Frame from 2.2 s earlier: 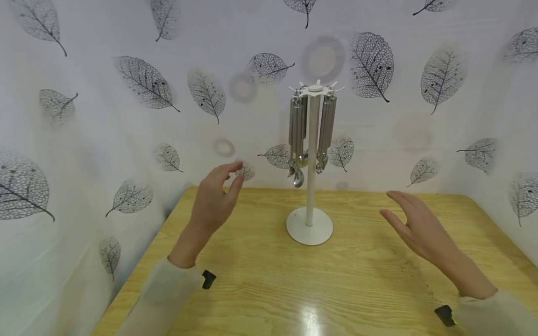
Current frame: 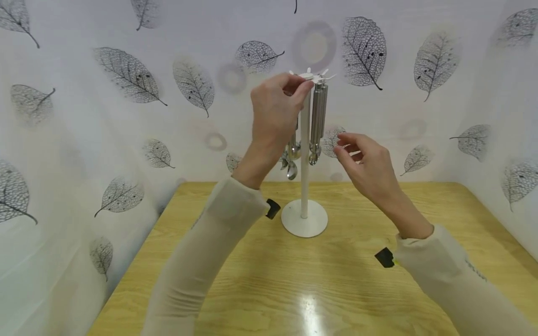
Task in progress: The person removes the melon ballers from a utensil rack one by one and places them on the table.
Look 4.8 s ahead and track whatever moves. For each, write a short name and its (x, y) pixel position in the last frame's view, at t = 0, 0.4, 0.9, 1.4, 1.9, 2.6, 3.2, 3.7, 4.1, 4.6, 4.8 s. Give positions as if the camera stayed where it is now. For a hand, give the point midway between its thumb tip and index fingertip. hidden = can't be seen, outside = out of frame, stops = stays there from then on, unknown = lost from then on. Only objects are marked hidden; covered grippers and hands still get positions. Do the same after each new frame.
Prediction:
white rotating utensil rack: (305, 154) (304, 154) (303, 155) (301, 156) (300, 156) (299, 158) (294, 159) stops
steel melon baller with oval scoop: hidden hidden (308, 127) (308, 127) (301, 131) (299, 135) (293, 134) (307, 136) (330, 149) (353, 178) (358, 188)
left hand: (311, 81) (306, 81) (300, 84) (294, 86) (292, 86) (287, 87) (279, 87) stops
right hand: (338, 143) (334, 144) (320, 137) (308, 133) (298, 128) (293, 134) (287, 135) (301, 136) (323, 152) (347, 179) (352, 189)

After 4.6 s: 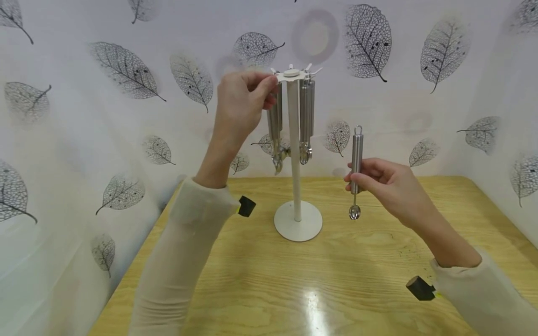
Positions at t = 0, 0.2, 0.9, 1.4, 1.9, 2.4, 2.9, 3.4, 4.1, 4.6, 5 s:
steel melon baller with oval scoop: (356, 175) (361, 184) (356, 214) (349, 223) (345, 227) (340, 229) (334, 231) (332, 234) stops
right hand: (349, 175) (355, 185) (351, 210) (345, 219) (342, 222) (337, 223) (331, 224) (329, 227) (327, 229) (327, 229) (327, 194)

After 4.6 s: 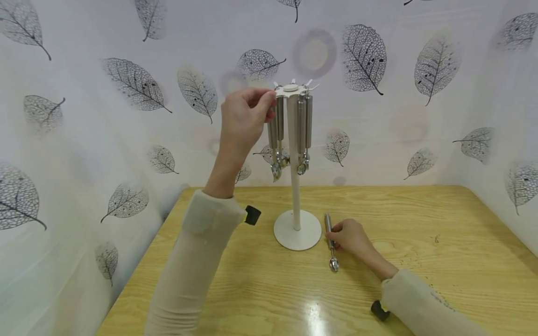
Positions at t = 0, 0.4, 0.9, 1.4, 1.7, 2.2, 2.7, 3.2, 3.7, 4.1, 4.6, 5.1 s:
steel melon baller with oval scoop: (302, 133) (302, 133) (302, 133) (303, 137) (301, 139) (305, 139) (321, 142) (343, 166) (351, 180) (357, 188) (360, 200) (356, 221)
right hand: (328, 238) (328, 202) (320, 143) (306, 133) (299, 134) (300, 135) (317, 137) (339, 162) (347, 177) (354, 185) (357, 197) (352, 213)

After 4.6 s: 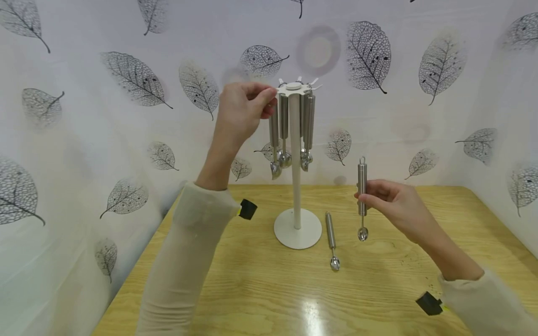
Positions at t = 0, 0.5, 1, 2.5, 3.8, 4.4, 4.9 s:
steel melon baller with oval scoop: (362, 200) (357, 221) (350, 235) (346, 242) stops
right hand: (359, 196) (353, 212) (346, 226) (342, 233) (344, 214) (339, 171) (325, 153)

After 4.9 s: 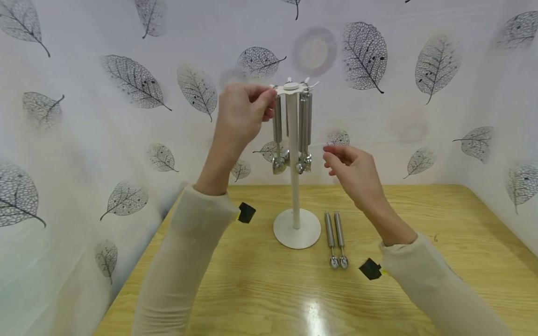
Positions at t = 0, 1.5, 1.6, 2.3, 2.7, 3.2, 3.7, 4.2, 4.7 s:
steel melon baller with round scoop: (302, 133) (298, 137) (300, 139) (305, 141) (307, 141) (322, 141) (350, 154) (365, 174) (374, 189)
right hand: (323, 153) (296, 132) (295, 133) (301, 135) (302, 137) (316, 139) (344, 153) (360, 172) (370, 186)

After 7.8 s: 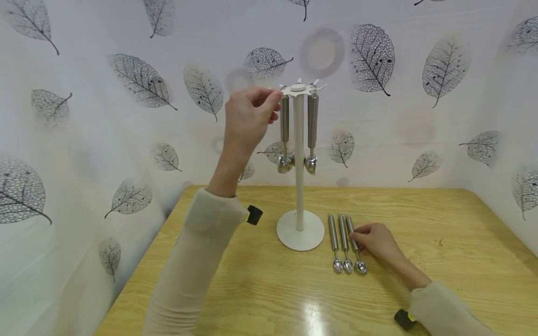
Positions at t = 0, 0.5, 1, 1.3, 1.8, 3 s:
right hand: (353, 236) (353, 229) (347, 186) (339, 164) (329, 141) (309, 130)

